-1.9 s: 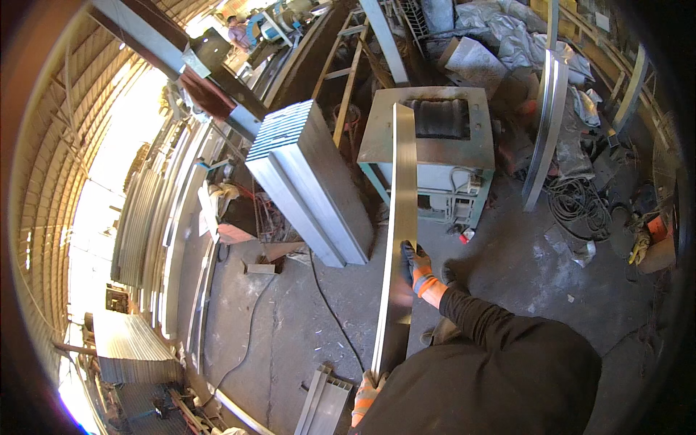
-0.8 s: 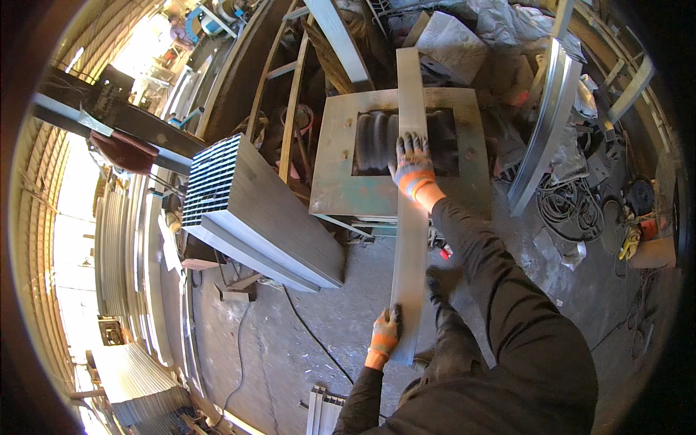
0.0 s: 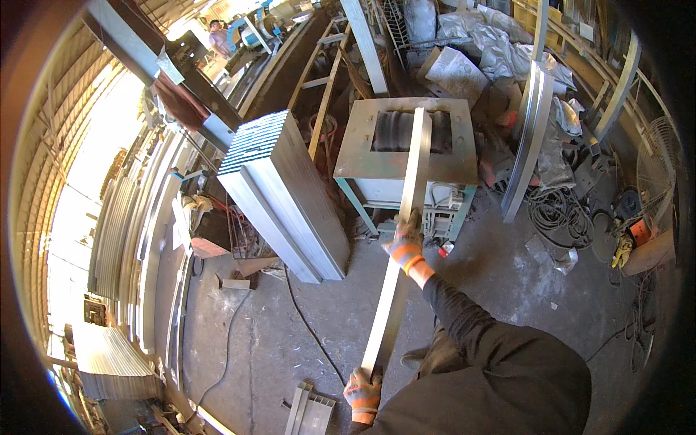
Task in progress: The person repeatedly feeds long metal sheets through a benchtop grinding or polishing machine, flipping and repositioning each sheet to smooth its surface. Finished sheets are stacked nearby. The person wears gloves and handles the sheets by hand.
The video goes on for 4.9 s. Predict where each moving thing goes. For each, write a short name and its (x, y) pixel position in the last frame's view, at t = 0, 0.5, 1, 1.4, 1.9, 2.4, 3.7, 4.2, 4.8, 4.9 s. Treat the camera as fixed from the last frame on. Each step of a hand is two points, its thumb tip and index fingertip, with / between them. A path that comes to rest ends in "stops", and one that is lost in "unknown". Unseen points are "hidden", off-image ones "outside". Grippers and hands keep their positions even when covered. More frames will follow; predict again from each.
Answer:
long rectangular metal tube pair: (405, 234) (411, 163) (412, 146) (405, 208) (383, 287) (211, 333) (412, 147) (402, 213) (399, 208) (401, 198)
left hand: (379, 370)/(362, 373) (398, 274)/(390, 267) (398, 231)/(395, 244) (378, 312)/(377, 320) (343, 397)/(342, 394) outside (395, 221)/(388, 236) (379, 325)/(371, 329) (372, 346)/(357, 340) (373, 324)/(364, 320)
right hand: (386, 241)/(400, 217) (416, 143)/(414, 124) (399, 136)/(404, 124) (387, 196)/(394, 178) (361, 303)/(357, 277) (246, 317)/(231, 308) (398, 122)/(409, 108) (387, 190)/(400, 168) (392, 200)/(404, 174) (402, 186)/(412, 163)

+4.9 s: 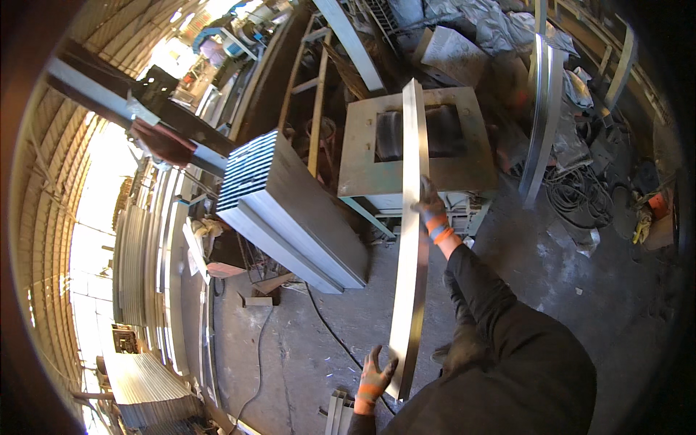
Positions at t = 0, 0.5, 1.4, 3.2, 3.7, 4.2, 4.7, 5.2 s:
long rectangular metal tube pair: (414, 223) (413, 143) (406, 323) (265, 236) (268, 239) (265, 238) (262, 243) (277, 240)
left hand: (397, 360)/(387, 352) (423, 233)/(416, 240) (382, 401)/(378, 402) (248, 293)/(248, 290) (238, 282)/(240, 279) (243, 287)/(246, 285) (238, 265)/(236, 259) (244, 213)/(241, 207)
right hand: (415, 206)/(422, 177) (403, 128)/(410, 111) (386, 298)/(396, 271) (292, 241)/(302, 231) (290, 242)/(300, 238) (291, 238)/(306, 232) (321, 214)/(325, 206) (293, 205)/(296, 198)

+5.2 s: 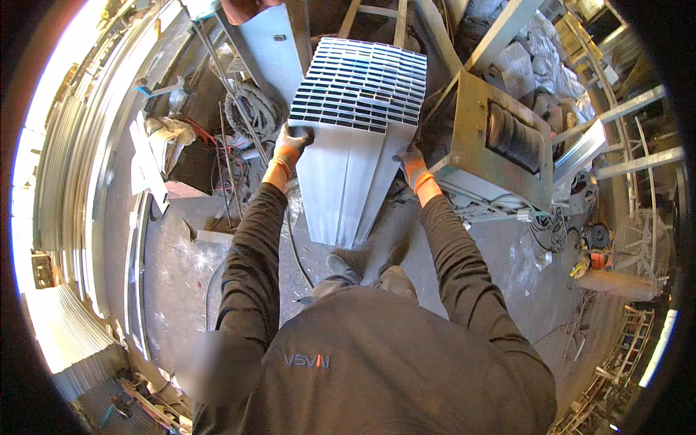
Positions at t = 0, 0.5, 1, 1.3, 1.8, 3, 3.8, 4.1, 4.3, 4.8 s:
long rectangular metal tube pair: hidden hidden hidden hidden hidden (587, 165) (616, 201) (621, 216) (628, 241) (619, 284)
left hand: (310, 131)/(298, 120) (296, 208)/(285, 196) (375, 340)/(367, 338) (378, 269)/(365, 264) (456, 323)/(449, 322) (529, 286)/(515, 285) (522, 289)/(508, 289) (520, 277)/(509, 271) (544, 266)/(533, 252) (557, 311)/(549, 304)
right hand: (394, 149)/(395, 140) (405, 199)/(417, 184) (462, 278)/(464, 269) (476, 255)/(478, 241) (550, 242)/(556, 237) (597, 138)/(599, 132) (619, 200)/(622, 200) (620, 224)/(623, 224) (625, 250)/(630, 248) (654, 288)/(664, 276)

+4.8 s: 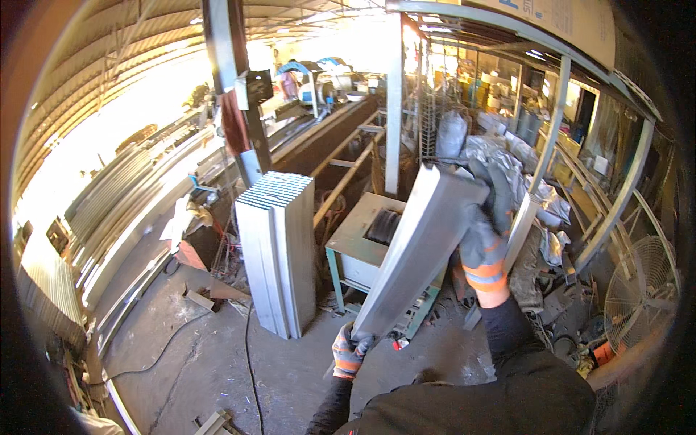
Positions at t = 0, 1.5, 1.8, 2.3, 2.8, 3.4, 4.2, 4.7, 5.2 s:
long rectangular metal tube pair: (411, 261) (407, 234) (408, 230) (385, 269) (357, 316) (397, 235) (379, 272) (355, 316) (391, 236)
left hand: (371, 336)/(354, 322) (375, 281)/(385, 295) (377, 271)/(386, 285) (337, 334)/(341, 351) (291, 398)/(300, 417) (364, 299)/(369, 294) (330, 357)/(324, 356) (292, 417)/(288, 412) (366, 303)/(356, 292)
right hand: (465, 221)/(476, 193) (413, 210)/(420, 199) (414, 204)/(418, 196) (388, 249)/(392, 243) (351, 304)/(355, 293) (396, 214)/(404, 211) (368, 263)/(382, 250) (336, 315)/(352, 298) (395, 218)/(405, 209)

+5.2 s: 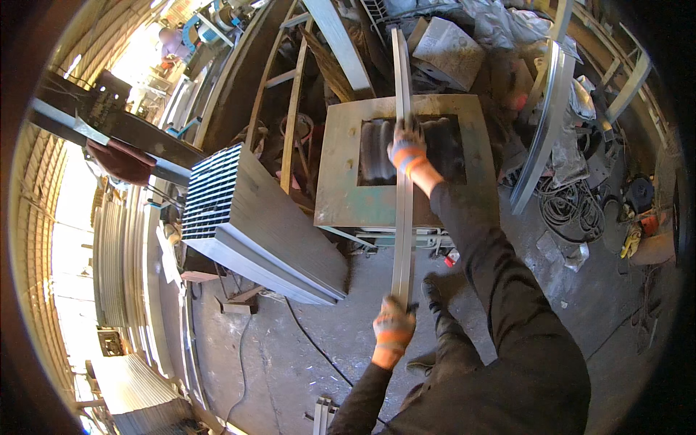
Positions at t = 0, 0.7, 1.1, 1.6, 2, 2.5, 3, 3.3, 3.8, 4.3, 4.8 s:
long rectangular metal tube pair: (405, 179) (407, 226) (391, 315) (399, 265) (412, 164) (415, 205) (403, 315) (393, 345) outside (358, 333) (416, 231)
left hand: (414, 306)/(392, 295) (403, 364)/(377, 343) (379, 433)/(359, 419) (380, 383)/(378, 372) (401, 248)/(399, 236) (406, 318)/(397, 318) (386, 412)/(379, 408) outside/(366, 432) outside (350, 433)/(341, 428) (385, 345)/(400, 353)
right hand: (394, 140)/(402, 117) (395, 203)/(404, 175) (376, 331)/(385, 309) (407, 246)/(419, 218) (391, 120)/(401, 103) (395, 180)/(402, 158) (383, 315)/(393, 291) (370, 356)/(378, 331) outside (354, 327)/(354, 307) (409, 173)/(426, 149)

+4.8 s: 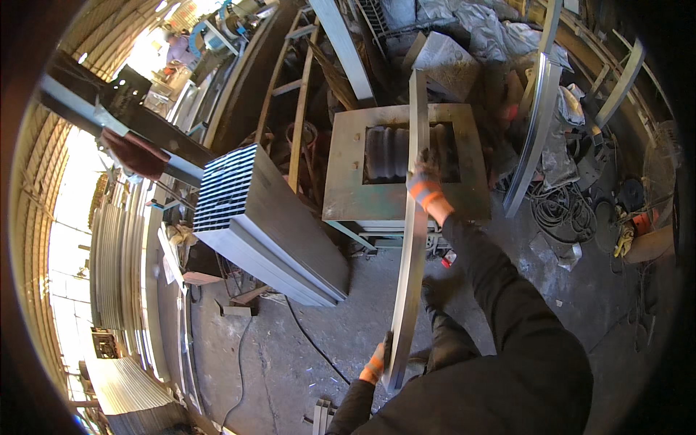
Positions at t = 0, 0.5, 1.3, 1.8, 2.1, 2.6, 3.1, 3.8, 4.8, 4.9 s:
long rectangular metal tube pair: (415, 223) (417, 184) (403, 307) (398, 233) (410, 184) (408, 243) (393, 304) (405, 174) (388, 301) (388, 303)
left hand: (388, 331)/(402, 340) (399, 274)/(421, 291) (374, 404)/(391, 412) (387, 348)/(385, 339) (405, 272)/(394, 282) (388, 352)/(384, 350) (373, 412)/(365, 411) (401, 282)/(386, 275) (372, 420)/(361, 409) (368, 425)/(355, 412)
right hand: (409, 172)/(424, 151) (407, 127)/(407, 118) (394, 279)/(397, 260) (401, 184)/(395, 172) (387, 130)/(401, 113) (391, 200)/(402, 176) (375, 293)/(390, 267) (401, 125)/(406, 111) (381, 275)/(390, 249) (381, 286)/(390, 261)

